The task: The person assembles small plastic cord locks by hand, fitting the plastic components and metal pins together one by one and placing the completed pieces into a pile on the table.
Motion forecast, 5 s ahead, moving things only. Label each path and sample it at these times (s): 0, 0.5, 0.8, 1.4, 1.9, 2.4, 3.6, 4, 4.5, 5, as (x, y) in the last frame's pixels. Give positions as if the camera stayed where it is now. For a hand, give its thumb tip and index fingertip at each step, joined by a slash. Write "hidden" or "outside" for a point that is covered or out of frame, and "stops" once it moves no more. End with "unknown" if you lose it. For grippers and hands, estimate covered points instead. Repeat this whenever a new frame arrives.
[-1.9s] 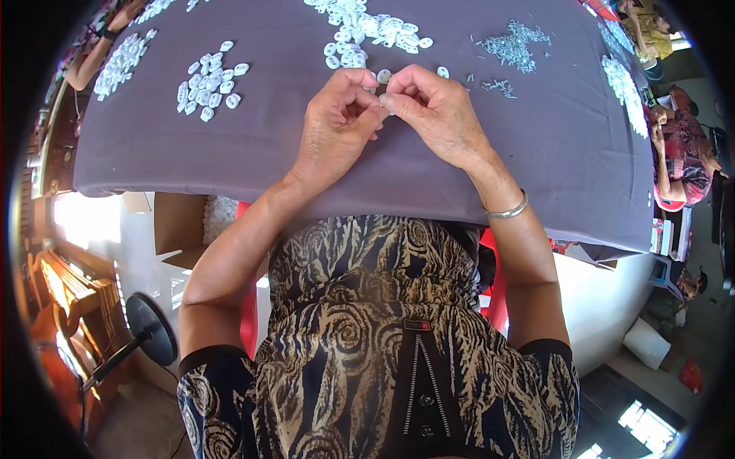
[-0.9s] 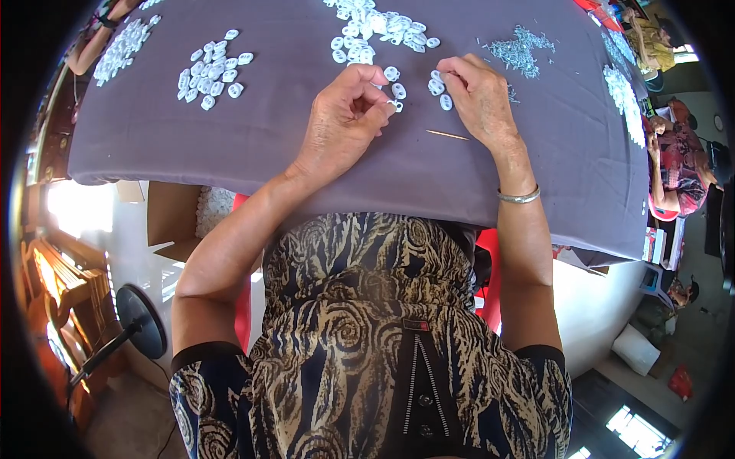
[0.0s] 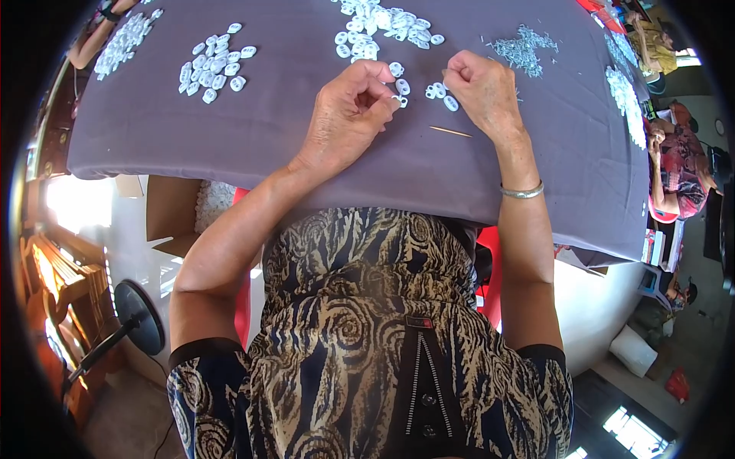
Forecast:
white oval cord lock shell: (446, 72) (459, 84) (446, 76) (404, 83) (402, 85) (401, 85) (398, 91) (396, 95) (397, 98) hidden
right hand: (452, 74)/(456, 74) (467, 87)/(466, 78) (447, 78)/(445, 71) (415, 78)/(408, 77) (410, 80)/(406, 78) (412, 82)/(408, 79) (402, 108)/(400, 88) (399, 110)/(397, 89) (393, 112)/(402, 92) (382, 120)/(404, 117)

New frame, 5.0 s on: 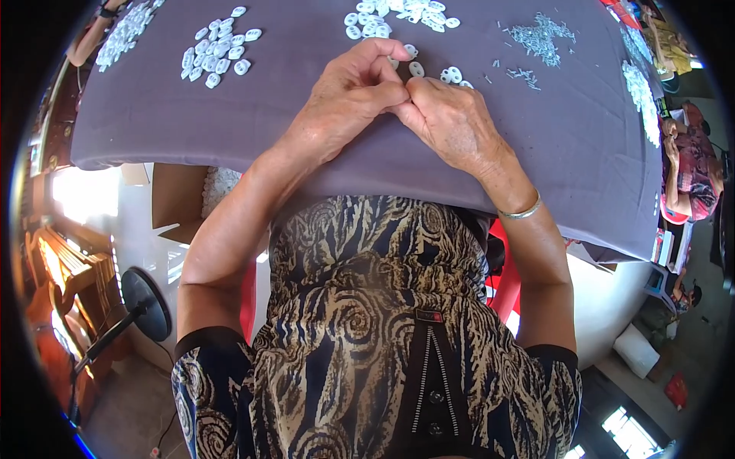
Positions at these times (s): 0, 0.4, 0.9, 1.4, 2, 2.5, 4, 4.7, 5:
white plastic cord lock insert: (446, 76) (446, 76) (444, 74) (436, 67) (435, 73) (415, 77) (401, 74) stops
left hand: (403, 91)/(411, 66) (270, 23)/(280, 13) (376, 59)/(381, 45) (386, 69)/(393, 56) (390, 72)/(397, 59) (414, 87)/(418, 54) (393, 74)/(397, 55) stops
right hand: (395, 105)/(419, 103) (477, 62)/(482, 53) (452, 74)/(455, 64) (461, 63)/(461, 50) (442, 72)/(449, 65) (428, 74)/(420, 70) (516, 60)/(514, 58) (494, 78)/(501, 79) (496, 73)/(500, 74)

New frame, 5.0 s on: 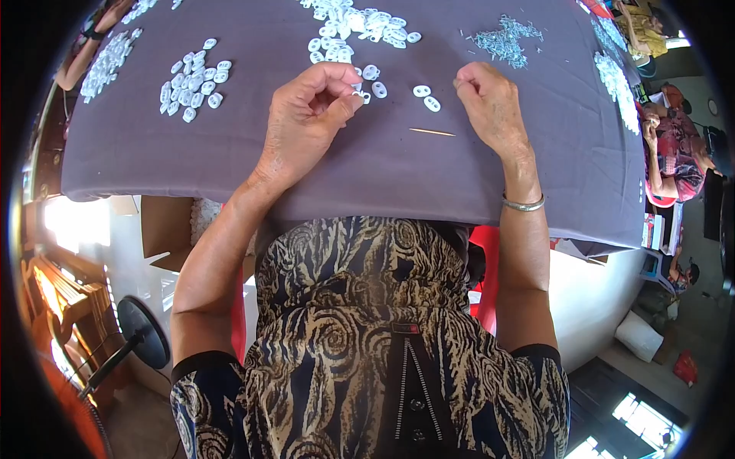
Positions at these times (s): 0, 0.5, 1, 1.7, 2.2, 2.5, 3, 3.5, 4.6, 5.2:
small metal pin: hidden hidden hidden (459, 87) (459, 89) (459, 89) (459, 83) (460, 78) (459, 74) (373, 90)
right hand: (460, 82)/(465, 82) (470, 84)/(470, 83) (462, 87)/(466, 88) (468, 85)/(468, 85) (465, 86)/(468, 83) (467, 86)/(471, 84) (466, 79)/(471, 80) (468, 77)/(469, 74) (465, 73)/(463, 75) (380, 83)/(377, 82)

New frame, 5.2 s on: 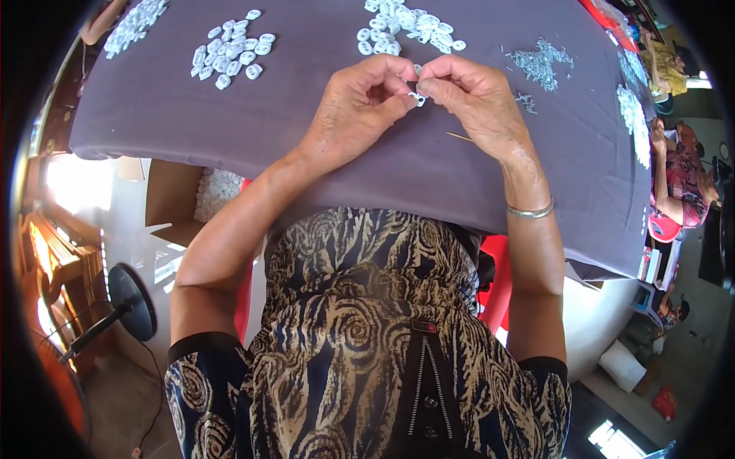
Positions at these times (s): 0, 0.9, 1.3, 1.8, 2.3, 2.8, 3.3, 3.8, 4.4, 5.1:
white plastic cord lock insert: (417, 99) (416, 103) (416, 105) (409, 105) (398, 89) (405, 93) (419, 109) stops
white oval cord lock shell: (465, 111) (465, 111) (465, 111) (465, 111) (465, 111) (459, 105) (433, 90) (427, 95) (423, 95) (419, 96)
small metal pin: (418, 88) (412, 93) (408, 96) (402, 93) (409, 95) (415, 98) (422, 100) (422, 105) (420, 104) hidden
left hand: (411, 100)/(417, 78) (412, 103)/(415, 79) (414, 101)/(406, 84) (404, 104)/(397, 92) (392, 88)/(384, 77) (397, 93)/(391, 81) (414, 110)/(410, 95) (415, 113)/(411, 101) (414, 113)/(410, 101) (413, 106)/(407, 89)
right hand: (426, 84)/(421, 82) (419, 88)/(417, 93) (416, 89)/(422, 97) (418, 90)/(424, 93) (483, 98)/(486, 99) (466, 109)/(476, 107) (438, 90)/(435, 85) (433, 90)/(426, 85) (430, 92)/(426, 86) (419, 107)/(419, 94)

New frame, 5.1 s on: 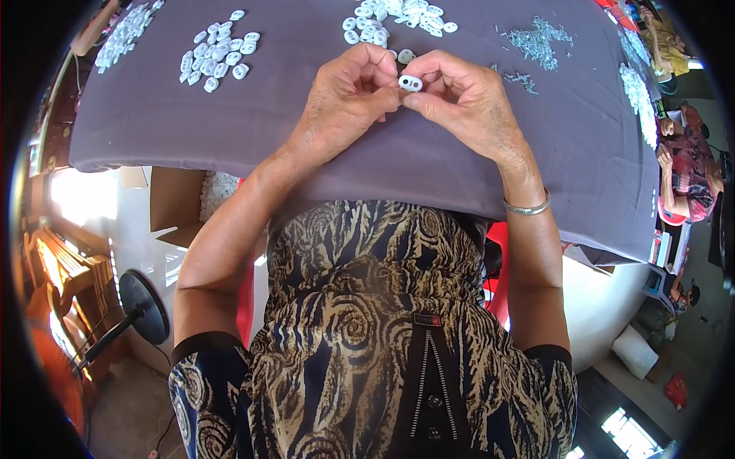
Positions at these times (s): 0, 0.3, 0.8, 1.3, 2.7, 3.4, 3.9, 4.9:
white oval cord lock shell: (410, 83) (411, 85) (408, 85) hidden (268, 34) stops
white oval cord lock shell: (454, 80) (454, 80) (454, 80) (454, 80) (455, 80) (432, 69) (414, 82) (414, 82)
white plastic cord lock insert: (405, 56) (405, 56) (405, 56) (405, 56) (405, 56) (405, 56) (396, 60) (389, 61)
left hand: (404, 93)/(397, 76) (403, 93)/(397, 79) (404, 86)/(401, 70) (399, 93)/(410, 71) (343, 51)/(341, 35) (345, 54)/(342, 43) (353, 57)/(351, 47) (382, 69)/(383, 47)
right hand: (411, 94)/(410, 81) (407, 106)/(409, 80) (401, 104)/(402, 74) (388, 110)/(411, 100) (456, 82)/(459, 70) (437, 69)/(442, 60) (402, 66)/(412, 59) (399, 59)/(391, 52)

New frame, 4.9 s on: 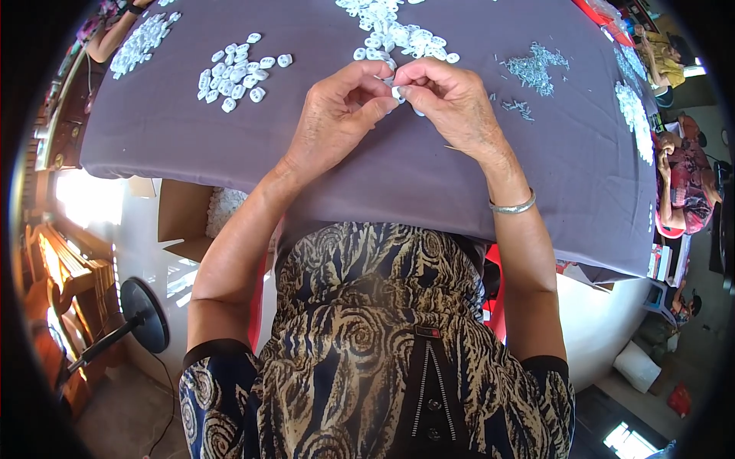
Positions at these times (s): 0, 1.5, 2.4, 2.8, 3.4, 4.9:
white plastic cord lock insert: (397, 93) (395, 93) (402, 104) (405, 106) stops
small metal pin: hidden hidden (483, 121) (471, 115) (408, 97) (402, 100)
left hand: (390, 99)/(392, 78) (388, 94)/(389, 71) (394, 107)/(406, 78) (402, 107)/(410, 80) (401, 109)/(404, 78) (399, 110)/(401, 82)
right hand: (406, 90)/(399, 83) (403, 89)/(397, 91) (490, 118)/(497, 123) (474, 112)/(476, 115) (417, 91)/(409, 93) (410, 101)/(408, 103)

